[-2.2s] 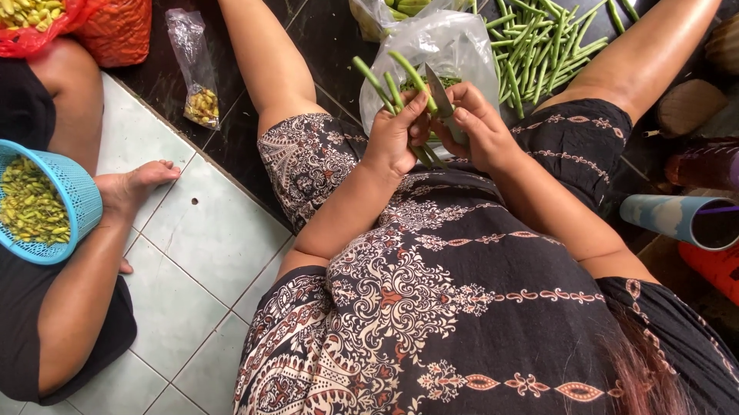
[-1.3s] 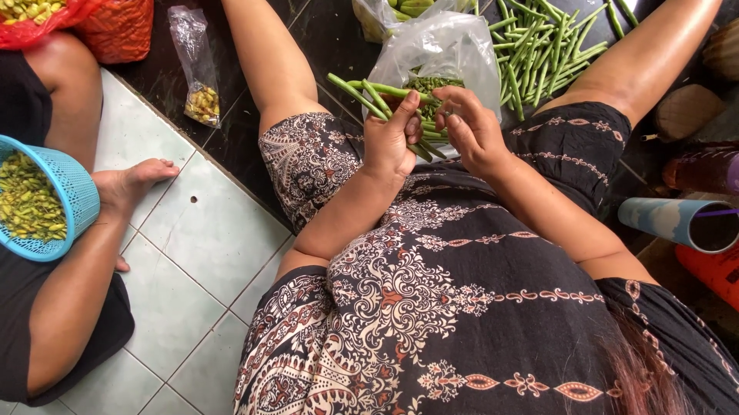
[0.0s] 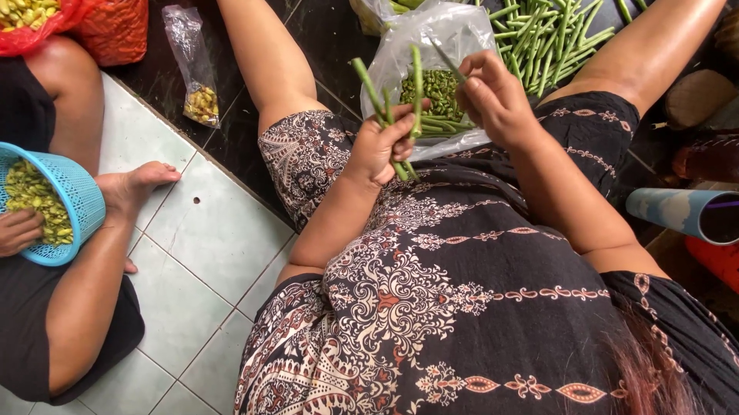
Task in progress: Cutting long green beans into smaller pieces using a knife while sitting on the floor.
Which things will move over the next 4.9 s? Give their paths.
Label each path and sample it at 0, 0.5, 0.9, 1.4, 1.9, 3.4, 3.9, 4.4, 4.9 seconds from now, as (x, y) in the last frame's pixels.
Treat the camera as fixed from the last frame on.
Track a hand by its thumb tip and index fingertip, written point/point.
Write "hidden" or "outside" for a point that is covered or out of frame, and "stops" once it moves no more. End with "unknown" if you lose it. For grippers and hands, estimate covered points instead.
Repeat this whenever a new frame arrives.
small kitchen knife: (455, 71) (445, 116) (534, 51) (567, 41) (568, 55) (461, 103) (465, 101) (452, 105) (465, 81)
small bunch of green beans: (389, 115) (391, 108) (401, 97) (406, 103) (401, 102) (396, 96) (396, 100) (406, 101) (396, 116)
left hand: (414, 120)/(426, 107) (422, 111)/(418, 108) (421, 81)/(434, 71) (419, 79)/(436, 77) (407, 70)/(424, 73) (426, 87)/(424, 80) (425, 91)/(423, 83) (436, 96)/(434, 84) (418, 126)/(423, 118)
right hand: (466, 81)/(463, 80) (424, 128)/(426, 79) (517, 83)/(522, 47) (541, 63)/(553, 20) (546, 56)/(601, 7) (474, 120)/(461, 86) (472, 113)/(458, 87) (466, 115)/(449, 107) (478, 90)/(460, 61)

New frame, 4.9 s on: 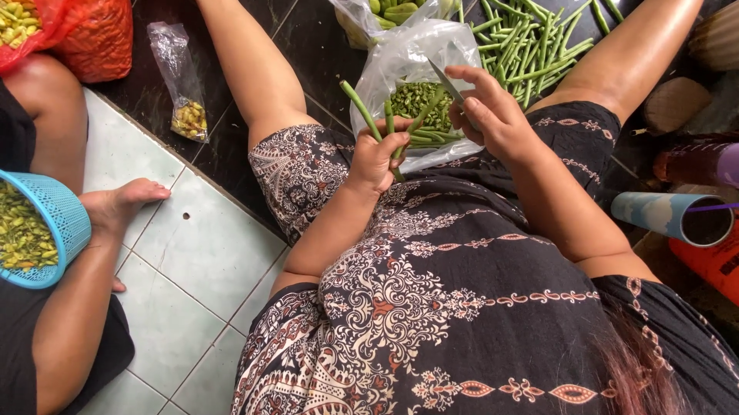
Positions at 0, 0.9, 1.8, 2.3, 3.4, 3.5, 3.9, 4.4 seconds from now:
small kitchen knife: (453, 92) (437, 108) (426, 103) (426, 110) (496, 70) (539, 58) (461, 105) (441, 102)
small bunch of green beans: (387, 127) (371, 110) (365, 112) (377, 111) (396, 124) (389, 121) (379, 110) (370, 112)
left hand: (409, 136)/(413, 128) (402, 100)/(399, 98) (407, 104)/(400, 102) (408, 106)/(402, 98) (418, 124)/(427, 115) (404, 114)/(418, 113) (380, 89)/(398, 69) (393, 102)/(395, 94)
right hand: (465, 100)/(447, 74) (444, 120)/(428, 92) (440, 113)/(421, 101) (438, 117)/(425, 116) (480, 88)/(496, 38) (518, 65)/(542, 19) (441, 136)/(444, 79) (446, 107)/(433, 88)

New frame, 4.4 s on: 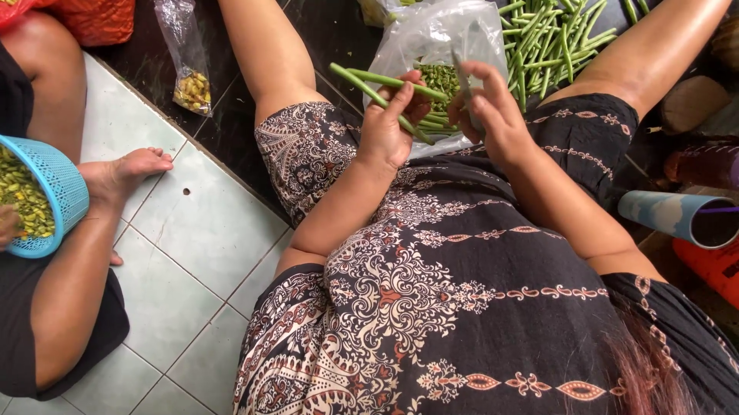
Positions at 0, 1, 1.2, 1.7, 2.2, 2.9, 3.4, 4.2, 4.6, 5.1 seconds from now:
small kitchen knife: (465, 90) (454, 100) (455, 97) (440, 108) (474, 82) (458, 103) (448, 97) (444, 94) (448, 93) (441, 111)
small bunch of green beans: (386, 96) (384, 99) (383, 99) (389, 95) (390, 113) (379, 117) (376, 102) (377, 98) (380, 100) (388, 96)
left hand: (411, 87)/(414, 78) (410, 87)/(413, 80) (408, 84)/(411, 78) (413, 87)/(400, 69) (411, 120)/(420, 109) (393, 126)/(409, 112) (408, 109)/(416, 92) (400, 89)/(406, 79) (404, 91)/(411, 80) (409, 96)/(415, 78)
right hand: (471, 96)/(458, 74) (458, 105)/(445, 88) (459, 102)/(442, 84) (455, 111)/(439, 107) (486, 89)/(469, 65) (474, 108)/(454, 77) (465, 103)/(441, 99) (458, 105)/(443, 80) (460, 100)/(445, 81) (455, 116)/(439, 110)

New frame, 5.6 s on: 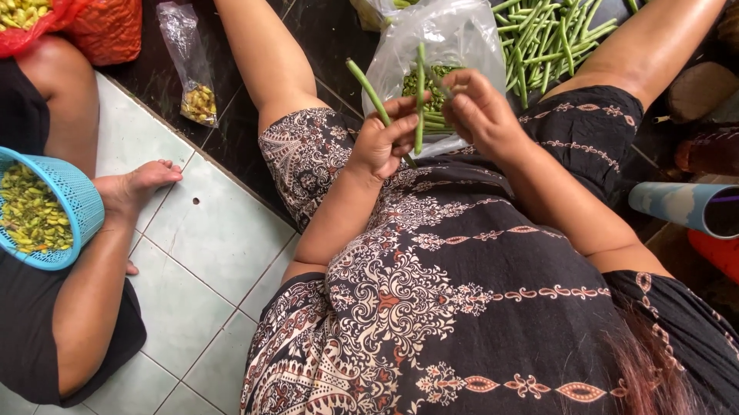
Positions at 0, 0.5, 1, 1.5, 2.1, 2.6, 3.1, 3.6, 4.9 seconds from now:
small kitchen knife: (445, 91) (448, 115) (563, 54) (464, 84) (444, 100) (440, 91) (437, 97) (477, 60) (439, 107)
small bunch of green beans: (395, 110) (405, 103) (370, 91) (377, 80) (375, 78) (373, 81) (395, 74) (438, 68) (384, 91)
left hand: (417, 120)/(427, 99) (432, 111)/(435, 93) (388, 76)/(403, 63) (387, 58)/(412, 45) (406, 78)/(405, 74) (412, 79)/(413, 74) (420, 87)/(408, 68) (411, 104)/(417, 95) (387, 90)/(401, 81)
right hand: (453, 98)/(443, 93) (429, 131)/(434, 74) (543, 46)/outside (445, 116)/(460, 52) (453, 113)/(443, 72) (454, 106)/(437, 78) (451, 106)/(438, 99) (484, 70)/(477, 73) (454, 116)/(435, 81)

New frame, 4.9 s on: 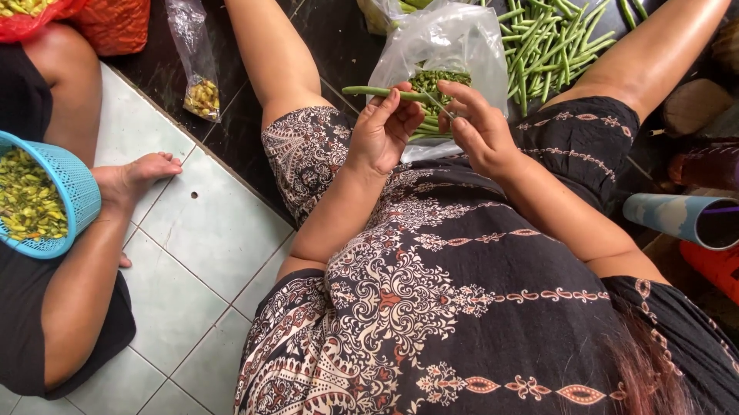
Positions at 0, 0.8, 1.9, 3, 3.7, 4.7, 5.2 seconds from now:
small kitchen knife: (445, 111) (450, 105) (499, 94) (574, 224) (566, 216) (507, 119) (516, 81)
small bunch of green beans: (390, 93) (388, 96) (294, 115) (333, 242) (334, 232) hidden hidden
left hand: (393, 93)/(407, 85) (399, 97)/(410, 89) (306, 127)/(303, 87) (322, 266)/(347, 236) (326, 260)/(345, 229) (447, 131)/(439, 99) (409, 97)/(351, 54)
right hand: (459, 120)/(442, 85) (458, 112)/(441, 93) (496, 106)/(495, 61) (574, 251)/(558, 213) (567, 243)/(551, 206) (481, 129)/(507, 68) (468, 90)/(542, 8)

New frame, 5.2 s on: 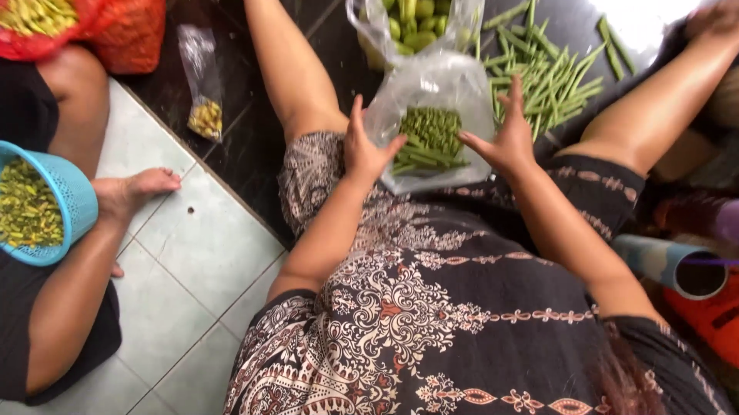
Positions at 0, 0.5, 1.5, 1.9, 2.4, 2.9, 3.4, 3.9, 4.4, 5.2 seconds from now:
small kitchen knife: (500, 129) (518, 110) (486, 140) (482, 138) (478, 139) (480, 137) (478, 136) (494, 133) (458, 149) (435, 159)
clear plastic bag of cut beans: (434, 122) (424, 119) (416, 133) stops
large bunch of trimmed green beans: (425, 159) (425, 159) (425, 159) (425, 159) (425, 161) (425, 162) (420, 163) (402, 124) (388, 125) (381, 129)
left hand: (406, 137)/(357, 97) (352, 120)/(349, 112) (402, 169)/(407, 155) (393, 169)/(408, 159) (393, 167)/(408, 160) (394, 167)/(407, 164) (395, 164)/(403, 167) (420, 151)/(422, 144) (419, 141)/(419, 137) (411, 140)/(409, 139)
right hand: (459, 134)/(520, 73) (511, 113)/(535, 76) (476, 141)/(492, 116) (472, 140)/(484, 117) (469, 142)/(475, 123) (471, 139)/(476, 121) (470, 138)/(473, 122) (481, 132)/(494, 110) (437, 161)/(449, 128) (445, 169)/(437, 148)

